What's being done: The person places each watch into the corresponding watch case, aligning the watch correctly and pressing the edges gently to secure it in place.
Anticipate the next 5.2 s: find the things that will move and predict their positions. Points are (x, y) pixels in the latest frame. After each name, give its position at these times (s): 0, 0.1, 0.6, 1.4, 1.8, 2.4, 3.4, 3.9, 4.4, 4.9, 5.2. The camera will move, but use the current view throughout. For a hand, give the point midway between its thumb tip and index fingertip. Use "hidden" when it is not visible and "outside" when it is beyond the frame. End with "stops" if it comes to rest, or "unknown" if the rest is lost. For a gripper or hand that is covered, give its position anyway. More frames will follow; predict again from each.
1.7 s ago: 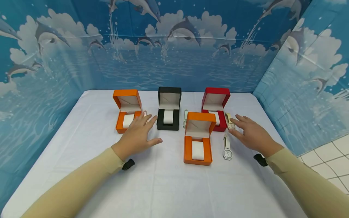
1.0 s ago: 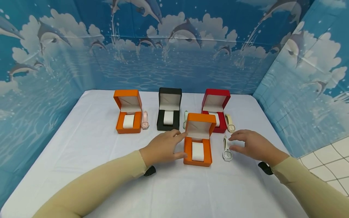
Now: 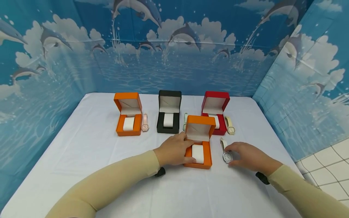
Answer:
white wristwatch: (227, 155) (227, 155) (226, 154) (226, 154) (226, 153) (226, 152) (226, 147) (225, 146) (226, 143) (227, 139) (229, 136)
white watch cushion: (198, 154) (198, 154) (198, 154) (198, 153) (198, 153) (198, 153) (198, 151) (199, 149) (198, 147) (200, 141) (201, 137)
left hand: (200, 152) (200, 152) (201, 152) (201, 153) (201, 152) (200, 152) (201, 152) (201, 149) (201, 147) (203, 141) (204, 137)
right hand: (231, 160) (231, 160) (230, 159) (230, 158) (229, 157) (229, 156) (228, 152) (229, 150) (230, 148) (231, 144) (233, 141)

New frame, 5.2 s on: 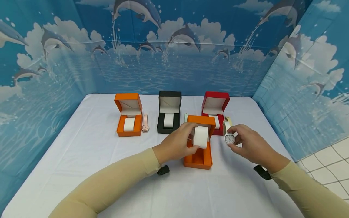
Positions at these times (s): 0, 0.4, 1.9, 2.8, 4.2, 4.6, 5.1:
white wristwatch: (229, 136) (229, 133) (218, 132) (212, 134) (209, 133) stops
white watch cushion: (201, 137) (203, 133) (204, 131) (203, 131) stops
left hand: (204, 137) (205, 133) (206, 129) (207, 130) (204, 128) stops
right hand: (233, 141) (233, 137) (222, 135) (216, 131) (213, 130) stops

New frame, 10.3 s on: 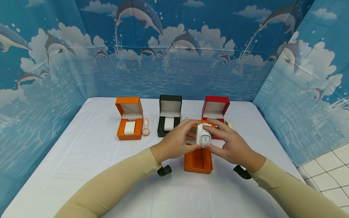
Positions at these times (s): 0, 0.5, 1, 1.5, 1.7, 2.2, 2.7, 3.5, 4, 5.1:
white wristwatch: (206, 138) (206, 138) (205, 139) (206, 139) (206, 139) (206, 139) (204, 142) (202, 147) (201, 150) (201, 153)
white watch cushion: (203, 136) (203, 136) (203, 137) (204, 137) (204, 138) (203, 139) (202, 143) (201, 147) (199, 151) (199, 154)
left hand: (207, 134) (207, 135) (207, 135) (207, 137) (207, 138) (206, 139) (205, 142) (203, 146) (203, 150) (202, 153)
right hand: (210, 137) (210, 136) (210, 136) (210, 137) (209, 137) (211, 139) (210, 143) (209, 149) (207, 152) (206, 156)

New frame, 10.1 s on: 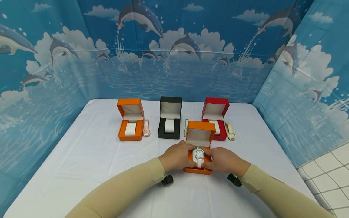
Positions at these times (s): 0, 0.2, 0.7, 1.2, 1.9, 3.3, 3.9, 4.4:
left hand: (202, 157) (202, 157) (201, 157) (202, 157) (201, 156) (196, 116) (200, 121) (200, 123)
right hand: (206, 159) (206, 159) (207, 160) (207, 159) (207, 158) (220, 114) (212, 123) (211, 124)

